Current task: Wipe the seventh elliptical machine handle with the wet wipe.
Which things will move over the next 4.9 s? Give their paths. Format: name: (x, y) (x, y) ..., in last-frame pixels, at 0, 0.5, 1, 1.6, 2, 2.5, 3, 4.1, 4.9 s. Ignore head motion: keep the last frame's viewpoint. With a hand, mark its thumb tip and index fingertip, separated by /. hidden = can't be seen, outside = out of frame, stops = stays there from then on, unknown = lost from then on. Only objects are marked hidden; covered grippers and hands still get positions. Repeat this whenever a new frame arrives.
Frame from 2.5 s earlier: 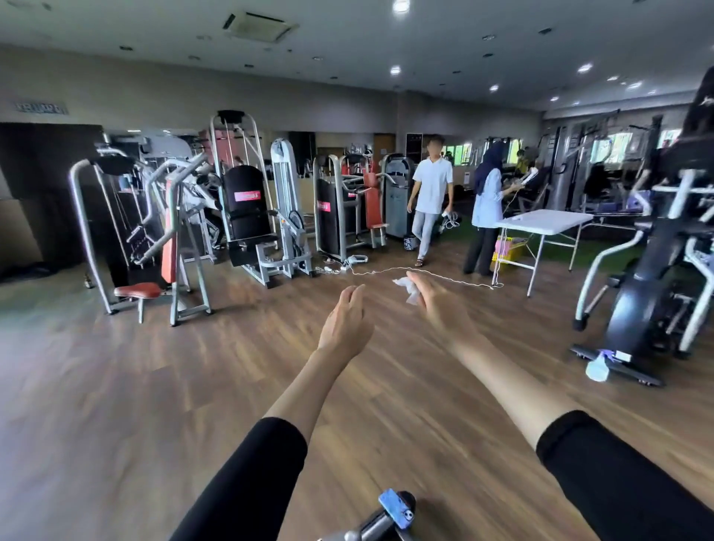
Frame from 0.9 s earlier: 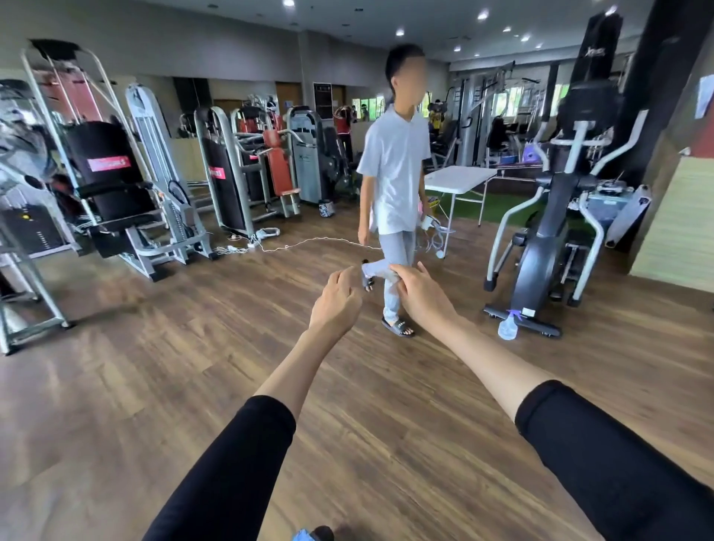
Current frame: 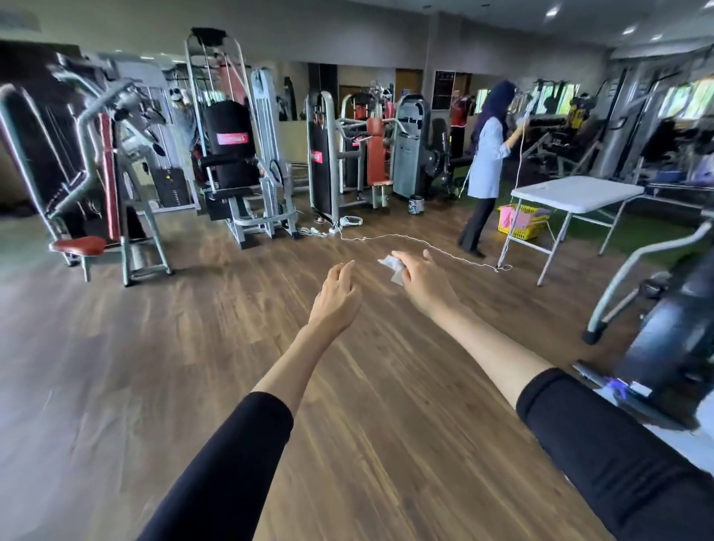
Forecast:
white wet wipe: (394, 268) (355, 241) (316, 207) (258, 201) (207, 207) (111, 235) outside outside outside
left hand: (351, 284)/(355, 260) (330, 250)/(330, 233) (296, 218)/(295, 204) (245, 214)/(238, 200) (200, 221)/(185, 208) (103, 251)/(77, 240) outside outside outside
right hand: (408, 261)/(399, 247) (363, 238)/(355, 228) (320, 203)/(314, 197) (262, 196)/(256, 195) (209, 202)/(202, 202) (111, 226)/(98, 227) outside outside outside

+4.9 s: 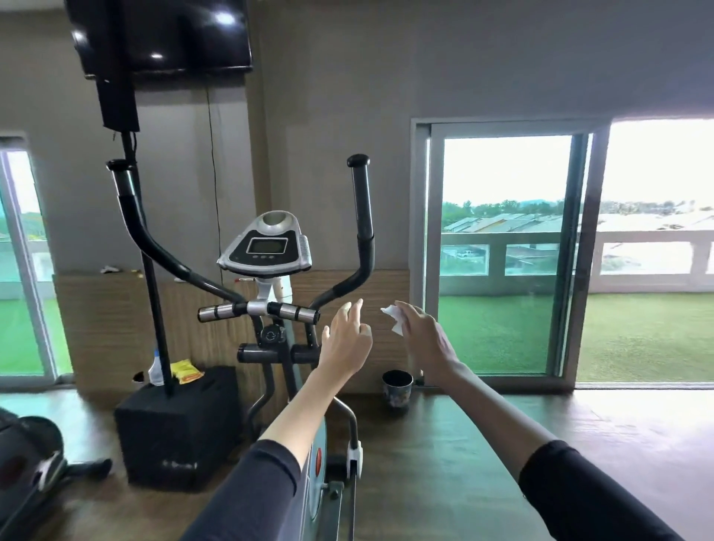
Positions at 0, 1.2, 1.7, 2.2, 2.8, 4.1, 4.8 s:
white wet wipe: (395, 318) (385, 205) (378, 167) (360, 163) (348, 170) (357, 175) (358, 180)
left hand: (360, 324)/(359, 299) (355, 214)/(350, 193) (350, 178)/(347, 153) (347, 171)/(343, 150) (349, 188)/(358, 187) (338, 173)/(351, 162) (339, 183)/(348, 166)
right hand: (402, 315)/(394, 304) (393, 200)/(384, 196) (387, 164)/(380, 155) (365, 163)/(362, 146) (350, 164)/(349, 154) (361, 186)/(358, 166) (359, 191)/(359, 171)

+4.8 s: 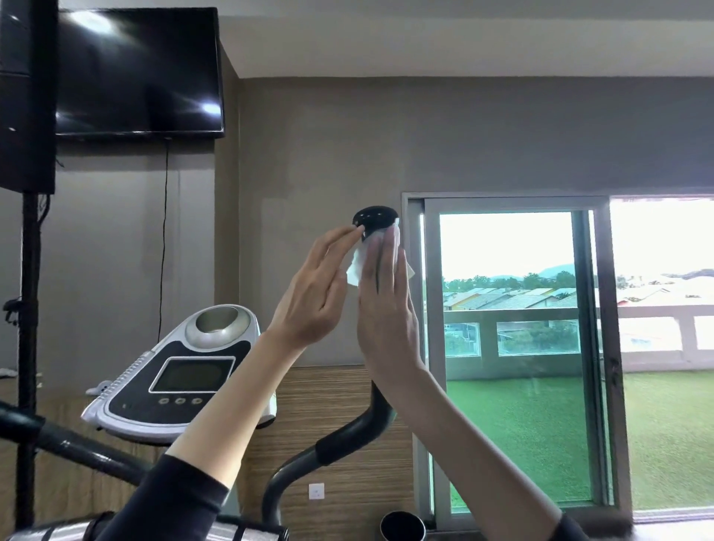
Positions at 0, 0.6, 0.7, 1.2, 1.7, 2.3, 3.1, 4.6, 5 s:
white wet wipe: (376, 257) (374, 298) (371, 283) (389, 369) (389, 390) (392, 365) (392, 363) (386, 399) (388, 402)
left hand: (337, 263)/(355, 229) (341, 273)/(360, 239) (341, 274)/(360, 240) (346, 278)/(359, 241) (351, 302)/(362, 259) (358, 336)/(370, 289) (368, 429)/(354, 386) (351, 466)/(338, 432) (351, 466)/(339, 430)
right hand: (380, 279)/(378, 239) (366, 316)/(386, 274) (361, 292)/(387, 256) (375, 387)/(392, 343) (384, 401)/(397, 359) (372, 385)/(378, 351) (376, 384)/(375, 354) (372, 412)/(352, 409) (369, 420)/(357, 399)

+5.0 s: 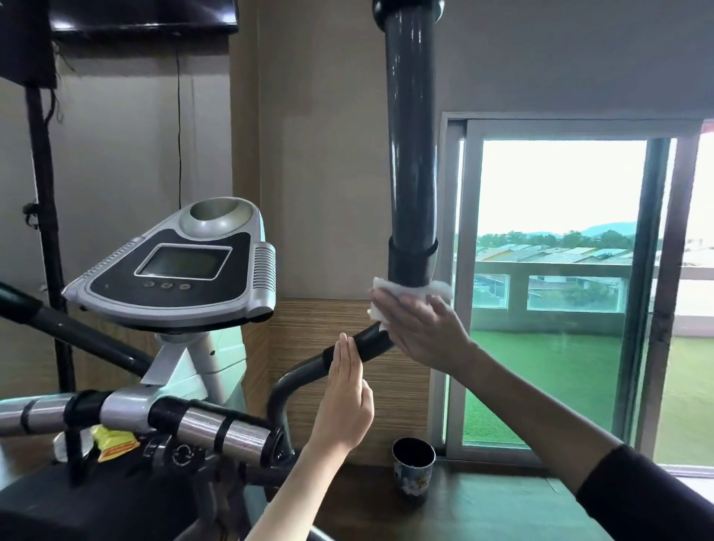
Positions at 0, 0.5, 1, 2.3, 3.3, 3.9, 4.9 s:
white wet wipe: (408, 300) (412, 276) (392, 330) (389, 335) (359, 361) (350, 359) (324, 361)
left hand: (361, 376)/(348, 337) (362, 376)/(349, 335) (344, 394)/(332, 352) (324, 407)/(311, 366) (309, 413)/(298, 373) (309, 412)/(298, 373) (296, 415)/(284, 374)
right hand: (384, 321)/(370, 291) (387, 302)/(385, 266) (371, 344)/(362, 318) (370, 349)/(365, 323) (358, 363)/(345, 339) (349, 359)/(345, 329) (329, 371)/(319, 347)

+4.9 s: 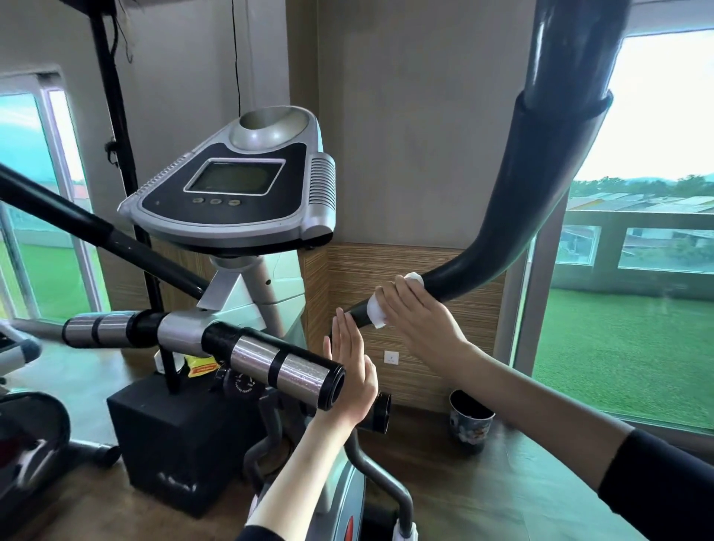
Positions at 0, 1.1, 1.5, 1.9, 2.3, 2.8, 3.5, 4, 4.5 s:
white wet wipe: (390, 299) (373, 309) (362, 312) (346, 326) (334, 336) (337, 337) (332, 380) (336, 387) (337, 393)
left hand: (358, 355)/(345, 311) (347, 367)/(332, 324) (348, 375)/(330, 335) unknown
right hand: (396, 311)/(384, 284) (379, 333)/(366, 293) (368, 326)/(360, 294) (350, 337)/(339, 307) (341, 370)/(328, 352) (338, 349)/(319, 332) (327, 382)/(323, 374) (343, 397)/(325, 381) (342, 397)/(326, 388)

